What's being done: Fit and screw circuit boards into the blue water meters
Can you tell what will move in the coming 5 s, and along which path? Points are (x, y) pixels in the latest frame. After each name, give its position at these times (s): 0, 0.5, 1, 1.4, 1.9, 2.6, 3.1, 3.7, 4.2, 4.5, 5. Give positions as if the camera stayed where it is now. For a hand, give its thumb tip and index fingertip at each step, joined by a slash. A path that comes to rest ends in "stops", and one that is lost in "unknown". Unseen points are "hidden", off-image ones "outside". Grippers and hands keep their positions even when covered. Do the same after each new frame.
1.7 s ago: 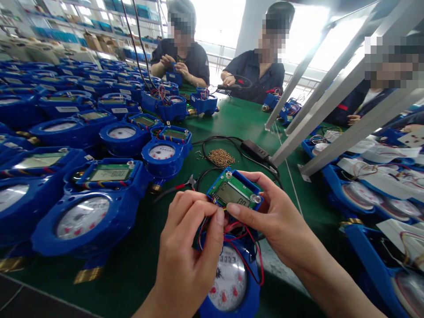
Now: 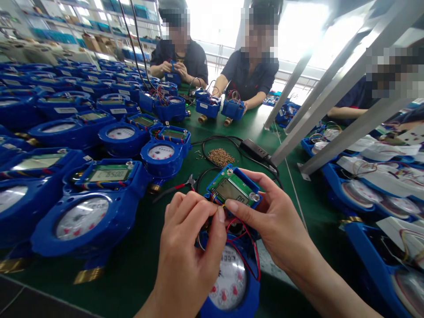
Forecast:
LCD circuit board in blue holder: (233, 191) (232, 190) (233, 190) (232, 189) (234, 190) (240, 190) (240, 191) (241, 189) (238, 192) (238, 201) (227, 200)
left hand: (215, 210)/(222, 227) (216, 209)/(217, 221) (217, 210)/(222, 222) (210, 209)/(215, 219) (211, 207)/(215, 220) (218, 210)/(222, 223) (220, 205)/(222, 221) (222, 207)/(226, 222) (222, 207)/(208, 169) (236, 229)/(248, 167) (226, 215)/(226, 178)
right hand: (224, 207)/(233, 172) (222, 205)/(234, 173) (225, 205)/(235, 173) (223, 208)/(235, 172) (224, 208)/(237, 171) (233, 207)/(243, 169) (232, 206)/(242, 168) (233, 208)/(235, 165) (234, 211)/(235, 162) (234, 221)/(228, 167) (236, 213)/(230, 162)

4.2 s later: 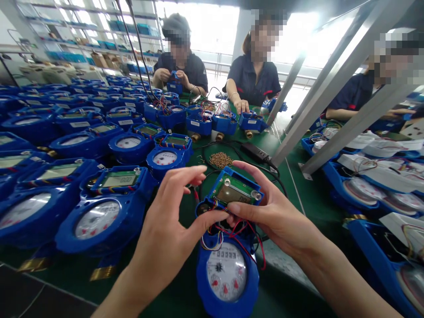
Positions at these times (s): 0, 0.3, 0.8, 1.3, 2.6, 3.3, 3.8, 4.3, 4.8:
LCD circuit board in blue holder: (235, 192) (235, 199) (225, 200) (212, 191) (208, 188) (219, 197) (227, 192) stops
red-handled cutting pliers: (193, 190) (193, 190) (193, 190) (193, 190) (193, 190) (193, 190) (193, 190) (185, 213) (180, 229)
left hand: (221, 206)/(206, 171) (234, 225)/(243, 168) (225, 214)/(224, 179) (214, 204)/(208, 172) (212, 201)/(200, 171) (220, 211)/(216, 180) (188, 184)/(184, 168) (183, 207)/(186, 195) (176, 212)/(196, 206)
right hand: (230, 208)/(233, 164) (230, 217)/(225, 169) (232, 209)/(228, 165) (231, 206)/(217, 203) (214, 235)/(228, 184) (233, 204)/(221, 170) (241, 191)/(228, 175) (240, 191)/(226, 178) (239, 191)/(228, 179)

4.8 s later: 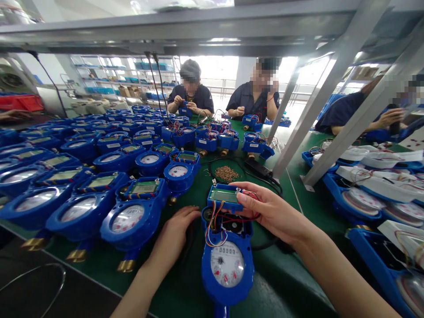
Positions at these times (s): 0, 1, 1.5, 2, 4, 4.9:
LCD circuit board in blue holder: (225, 197) (240, 195) (229, 194) (219, 193) (218, 197) (218, 197)
red-handled cutting pliers: (189, 231) hidden hidden (190, 207) (196, 195) (197, 198)
right hand: (235, 194)/(228, 186) (253, 198)/(231, 186) unknown

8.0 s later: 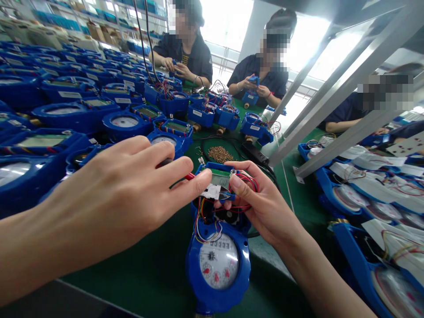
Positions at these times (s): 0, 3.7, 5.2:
LCD circuit board in blue holder: (218, 180) (215, 181) (228, 196)
red-handled cutting pliers: (194, 181) (182, 228) (183, 255)
left hand: (184, 184)/(203, 176) (173, 229)/(191, 204) (176, 258)/(190, 231)
right hand: (228, 177)/(229, 168) (224, 186)/(236, 171) (232, 215)/(248, 193)

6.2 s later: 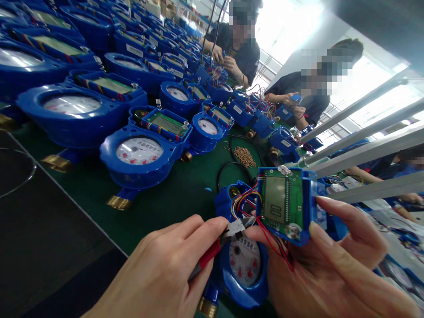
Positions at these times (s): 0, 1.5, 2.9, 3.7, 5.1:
LCD circuit board in blue holder: hidden (271, 181) (286, 194) (286, 195) (290, 197)
left hand: (207, 244)/(230, 225) (236, 171)/(238, 145) (275, 209)/(287, 173) (274, 209)/(302, 175) (274, 205)/(300, 172)

